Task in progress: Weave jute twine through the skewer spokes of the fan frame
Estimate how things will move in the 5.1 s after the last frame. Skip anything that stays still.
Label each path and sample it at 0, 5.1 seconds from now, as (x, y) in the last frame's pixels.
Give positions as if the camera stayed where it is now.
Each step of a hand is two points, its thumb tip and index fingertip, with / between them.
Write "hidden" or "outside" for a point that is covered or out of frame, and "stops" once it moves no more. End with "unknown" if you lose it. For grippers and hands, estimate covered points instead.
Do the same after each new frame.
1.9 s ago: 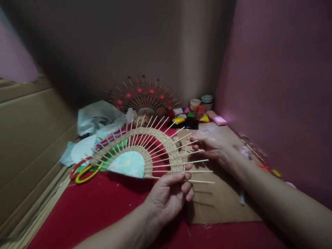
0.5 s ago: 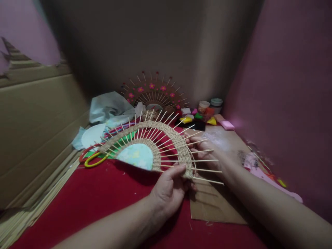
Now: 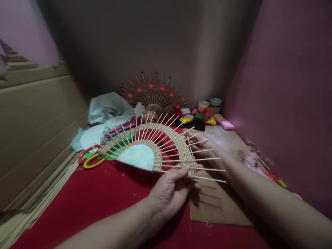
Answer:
left hand: (190, 169)/(195, 164) (198, 176)/(202, 166)

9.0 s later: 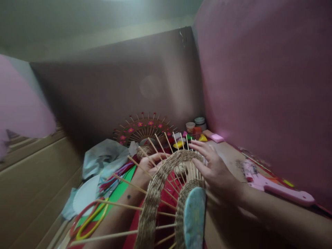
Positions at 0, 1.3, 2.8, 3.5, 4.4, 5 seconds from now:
semicircular skewer fan frame: (177, 190) (175, 199) (177, 205) (179, 208) (177, 206) (175, 191)
jute twine with small ball: (180, 169) (154, 153) (149, 190) (145, 199) (135, 176) (157, 183)
left hand: (173, 162)/(173, 160) (144, 151)/(143, 151) (125, 219)/(127, 213) (119, 221)/(136, 228) (117, 180)/(115, 191) (154, 187)/(163, 186)
right hand: (194, 159)/(188, 146) (169, 158)/(168, 164) (169, 162)/(168, 163) (167, 173)/(158, 167) (162, 171)/(160, 167) (171, 154)/(172, 148)

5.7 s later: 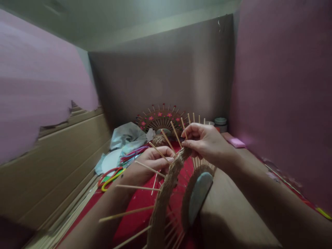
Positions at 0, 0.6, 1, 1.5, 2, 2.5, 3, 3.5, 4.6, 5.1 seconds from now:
semicircular skewer fan frame: (183, 178) (179, 185) (180, 184) (179, 186) (182, 183) (179, 176) (178, 174) (178, 175) (180, 175) (185, 172)
jute twine with small ball: (171, 160) (167, 162) (152, 150) (147, 158) (166, 168) (169, 180) (168, 180) (167, 180) (140, 164) (156, 172)
left hand: (175, 160)/(176, 162) (171, 162)/(174, 161) (148, 148)/(145, 153) (135, 151)/(140, 141) (160, 174)/(163, 175) (161, 172)/(169, 174) unknown
right hand: (183, 143)/(184, 140) (174, 156)/(171, 153) (174, 157)/(169, 160) (176, 158)/(172, 161) (178, 158)/(175, 161) (181, 149)/(180, 152) (182, 147)/(179, 149) (182, 146)/(178, 143) (169, 162)/(164, 164) (178, 153)/(173, 155)

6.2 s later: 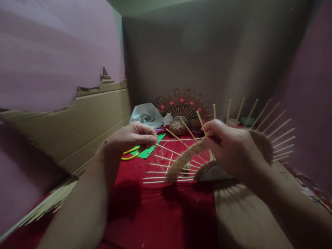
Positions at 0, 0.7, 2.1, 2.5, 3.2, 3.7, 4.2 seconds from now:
semicircular skewer fan frame: (215, 156) (215, 156) (212, 157) (210, 157) (205, 159) (208, 158) (216, 154)
jute twine with small ball: (165, 144) (165, 144) (167, 169) (167, 172) (166, 175) (165, 176) (163, 158)
left hand: (158, 141)/(152, 147) (157, 146)/(151, 149) (170, 162)/(179, 159) (176, 168)/(185, 167) (184, 168)/(186, 173) (180, 170)/(184, 174) (161, 158)/(161, 160)
right hand: (209, 136)/(204, 134) (209, 136)/(204, 133) (209, 138)/(204, 136) (207, 138)/(203, 136) (209, 140)/(198, 134) (190, 159)/(183, 162) (194, 146)/(190, 151)

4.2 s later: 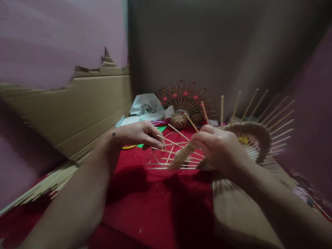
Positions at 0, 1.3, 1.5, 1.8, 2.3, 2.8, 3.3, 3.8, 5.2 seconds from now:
semicircular skewer fan frame: (220, 148) (226, 149) (227, 149) (224, 150) (215, 150) (221, 141) (231, 132) (219, 119) hidden
jute twine with small ball: (165, 149) (171, 159) (171, 159) (175, 159) hidden hidden hidden (180, 154) (172, 154)
left hand: (164, 149)/(163, 151) (175, 155)/(168, 160) (172, 155)/(173, 156) (174, 154)/(186, 148) (189, 160)/(196, 160) (186, 151)/(193, 148) (182, 145)/(190, 143) (171, 133)/(175, 130) (157, 132)/(161, 130)
right hand: (198, 139)/(193, 144) (204, 136)/(202, 140) (206, 136)/(203, 140) (206, 136)/(202, 141) (203, 136)/(193, 131) (213, 171)/(209, 176) (222, 163)/(226, 159) (207, 146)/(209, 142) unknown

